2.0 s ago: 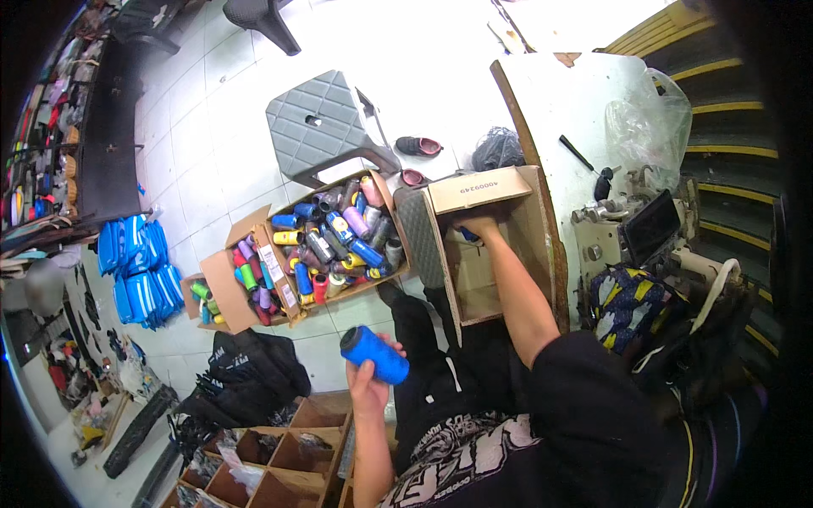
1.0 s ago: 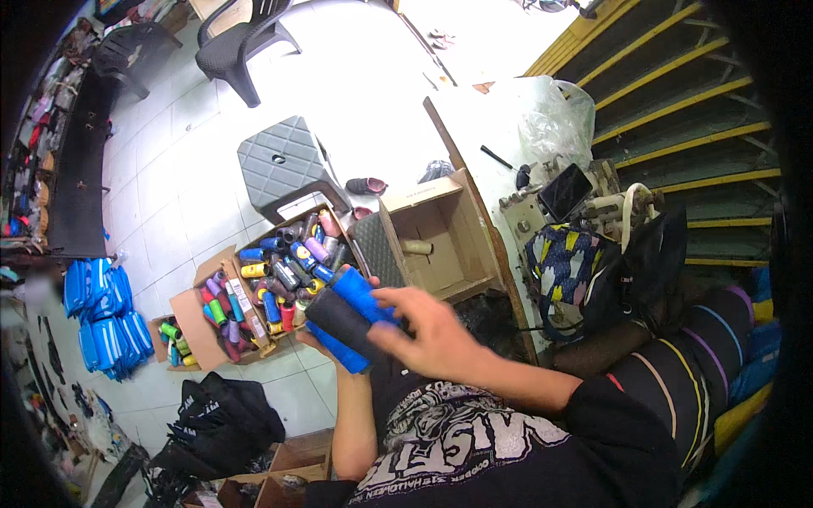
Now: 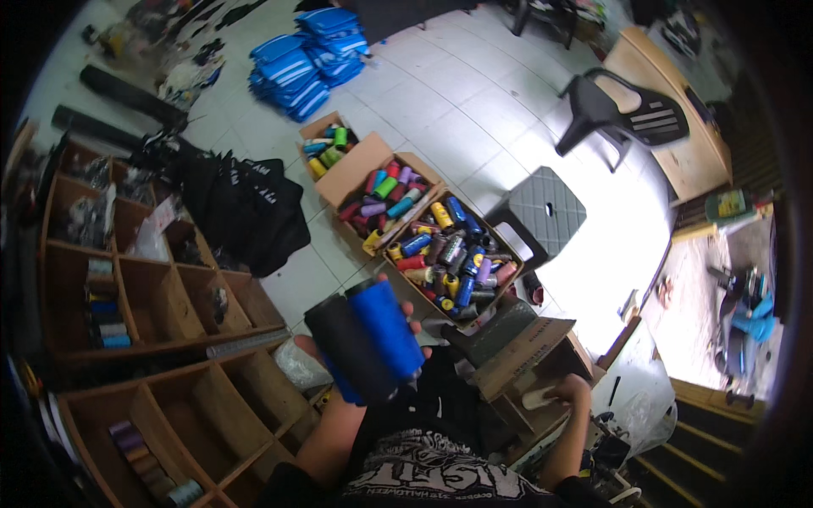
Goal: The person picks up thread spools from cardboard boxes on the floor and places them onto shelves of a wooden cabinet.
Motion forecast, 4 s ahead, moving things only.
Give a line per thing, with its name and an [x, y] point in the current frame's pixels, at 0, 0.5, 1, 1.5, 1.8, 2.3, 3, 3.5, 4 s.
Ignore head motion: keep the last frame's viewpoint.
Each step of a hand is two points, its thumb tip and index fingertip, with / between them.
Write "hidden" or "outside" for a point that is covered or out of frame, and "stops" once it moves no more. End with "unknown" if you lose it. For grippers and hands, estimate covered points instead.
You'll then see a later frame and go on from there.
blue thread spool: [386, 328] [163, 349] [152, 421] [204, 455] [210, 468] [203, 475] [201, 472] [200, 470] [205, 479]
blue thread spool: [343, 378] [191, 376] [196, 442] [253, 465] [259, 475] [251, 480] [243, 473] [238, 467] [245, 475]
black thread spool: [351, 349] [172, 360] [174, 431] [234, 462] [239, 473] [231, 478] [188, 478] [147, 470] [175, 481]
beige thread spool: [540, 398] [358, 254] [151, 351] hidden hidden hidden hidden hidden hidden
left hand: [292, 336]/[383, 278] [164, 369]/[185, 310] [190, 461]/[167, 407] [268, 494]/[224, 458] [276, 504]/[230, 470] outside/[222, 479] unknown
right hand: [545, 400]/[557, 394] [360, 260]/[355, 224] [139, 351]/[127, 341] [128, 428]/[120, 426] [116, 440]/[108, 435] [121, 439]/[117, 434] [195, 445]/[192, 482] [156, 468]/[153, 459] [179, 481]/[168, 478]

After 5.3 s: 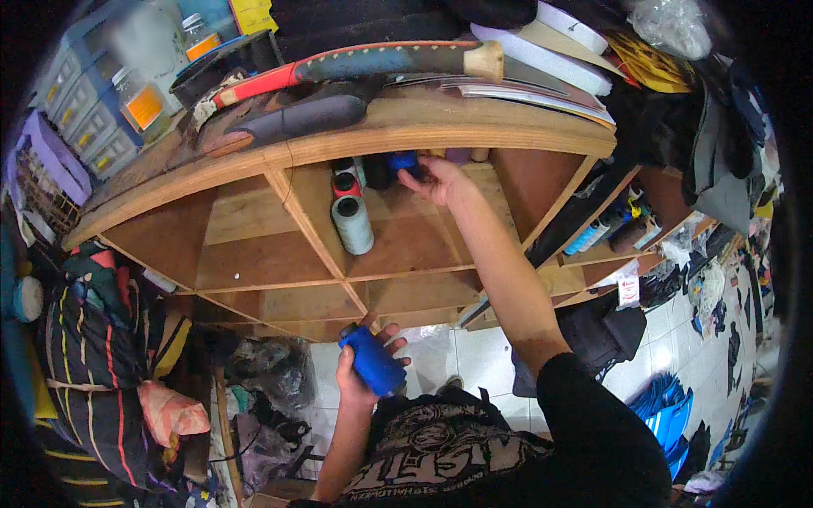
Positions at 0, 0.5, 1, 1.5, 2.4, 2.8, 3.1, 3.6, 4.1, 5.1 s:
blue thread spool: [372, 359] [363, 361] [366, 362] [367, 364] [447, 174] [434, 168] [439, 162] [439, 162] [439, 162] hidden
left hand: [340, 350]/[370, 318] [331, 351]/[359, 322] [338, 350]/[364, 322] [338, 350]/[361, 325] [392, 305]/[382, 268] [388, 344]/[377, 312] [414, 353]/[417, 349] [454, 384]/[458, 385] [522, 450]/[520, 449] [486, 478]/[500, 488]
right hand: [421, 158]/[414, 159] [421, 160]/[410, 167] [406, 179]/[423, 170] [384, 186]/[426, 170] [442, 185]/[461, 170] [428, 172]/[447, 162] [456, 202]/[462, 195] [475, 420]/[476, 417] [432, 500]/[434, 500] [469, 461]/[472, 460]

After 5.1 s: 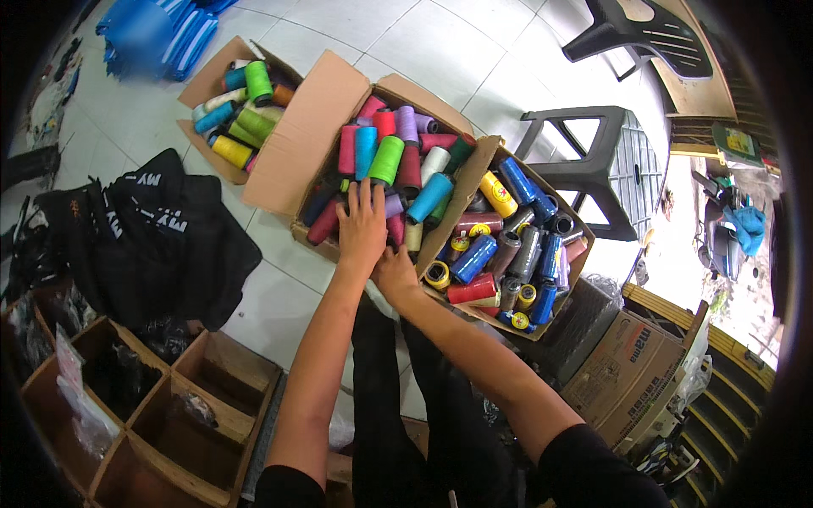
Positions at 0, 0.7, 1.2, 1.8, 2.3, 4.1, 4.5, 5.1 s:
yellow thread spool: hidden hidden hidden [370, 280] [500, 428] outside hidden hidden
maroon thread spool: [409, 169] [409, 169] [413, 161] [377, 167] [176, 341] outside outside outside
bright green thread spool: [386, 160] [386, 160] [387, 158] [355, 156] [247, 320] outside outside outside
lavender thread spool: hidden hidden hidden hidden [336, 507] hidden outside hidden
lavender thread spool: [391, 206] [391, 206] [391, 206] [376, 247] [305, 413] outside outside outside
left hand: [383, 224]/[377, 188] [399, 205]/[399, 163] [403, 187]/[416, 167] [378, 203]/[370, 159] [209, 394]/[186, 313] outside outside outside
right hand: [384, 275]/[378, 264] [376, 275]/[379, 268] [377, 273]/[370, 258] [385, 282]/[382, 276] [455, 434]/[482, 306] outside outside unknown

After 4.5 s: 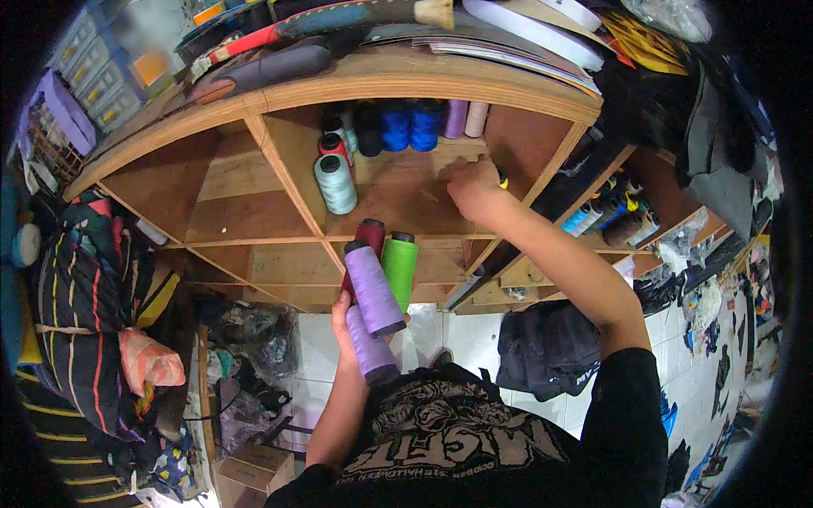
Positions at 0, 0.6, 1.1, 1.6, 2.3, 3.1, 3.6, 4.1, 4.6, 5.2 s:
yellow thread spool: [500, 182] [478, 191] stops
maroon thread spool: [367, 241] [367, 277] [364, 268] [360, 266] [368, 256] [379, 269] [387, 255] [422, 163] [490, 148] [493, 143]
bright green thread spool: [398, 271] [417, 297] [392, 287] [390, 283] [400, 272] [478, 135] [470, 134] stops
lavender thread spool: [373, 288] [384, 290] [473, 134] [457, 132] stops
lavender thread spool: [371, 347] [377, 352] [361, 347] [361, 345] [366, 341] [371, 347] [375, 337] [386, 324] [386, 255] [424, 157]
left hand: [338, 292]/[372, 273] [350, 290]/[387, 272] [335, 297]/[368, 271] [333, 297]/[365, 270] [336, 285]/[368, 264] [354, 295]/[362, 262] [364, 288]/[370, 248] [386, 275]/[397, 232] [389, 203]/[379, 178] [433, 169]/[412, 125]
right hand: [467, 197]/[461, 188] [411, 267]/[375, 256] [473, 138]/[482, 97] [458, 133]/[463, 93] [402, 238]/[415, 223] [470, 91]/[475, 70] [444, 124]/[440, 103] [450, 147]/[446, 126] [489, 105]/[488, 78] [502, 174]/[511, 160]

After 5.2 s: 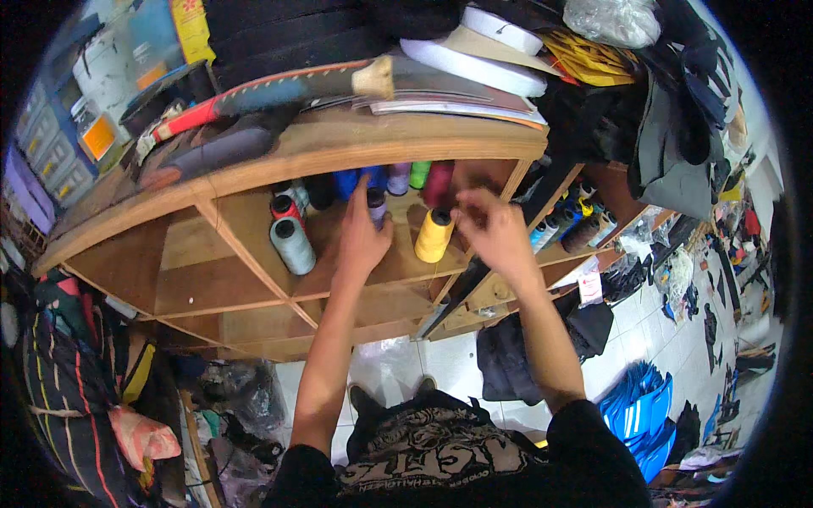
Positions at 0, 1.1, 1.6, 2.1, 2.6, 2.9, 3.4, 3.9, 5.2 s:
yellow thread spool: [434, 235] [455, 229] [410, 214] [330, 226] [429, 333] [400, 264] [399, 321] [408, 259] [381, 199]
lavender thread spool: [376, 206] [417, 183] stops
left hand: [386, 215]/[360, 174] [416, 206]/[405, 193] [375, 233]/[400, 217] [304, 249]/[332, 223] [407, 343]/[403, 309] [379, 289]/[374, 257] [396, 342]/[393, 290] [398, 294]/[384, 261] [386, 221]/[366, 201]
right hand: [455, 212]/[463, 196] [446, 254]/[457, 243] [423, 274]/[411, 272] [468, 264]/[451, 268] [420, 257]/[418, 255] [425, 293]/[418, 294] [406, 303]/[413, 292] [410, 269]/[410, 285] [413, 277]/[418, 244]

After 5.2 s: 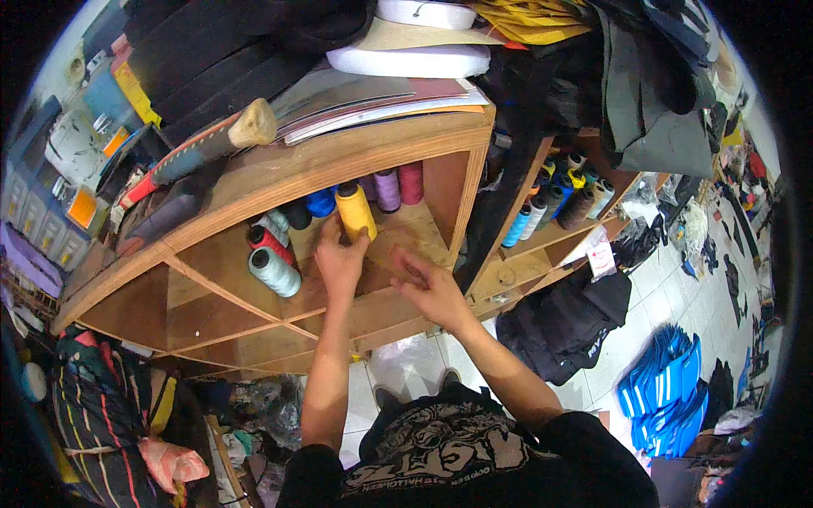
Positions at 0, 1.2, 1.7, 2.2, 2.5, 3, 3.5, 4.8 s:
yellow thread spool: [354, 212] [403, 230] hidden hidden hidden hidden hidden hidden
white thread spool: hidden hidden [499, 500] [499, 500] [502, 506] [510, 495] [521, 480] [504, 462]
turquoise thread spool: hidden [503, 502] [503, 502] [491, 492] [489, 496] [500, 501] [536, 498] [506, 459]
left hand: [368, 231]/[346, 214] [463, 422]/[473, 420] [496, 471]/[503, 473] [487, 470]/[492, 471] [485, 469]/[489, 468] [492, 476]/[493, 475] [515, 487]/[515, 479] [499, 453]/[497, 450]
right hand: [399, 284]/[402, 249] [455, 442]/[449, 439] [479, 496]/[489, 497] [484, 495]/[487, 489] [483, 499]/[486, 490] outside/[498, 498] [524, 491]/[523, 492] [478, 475]/[485, 472]

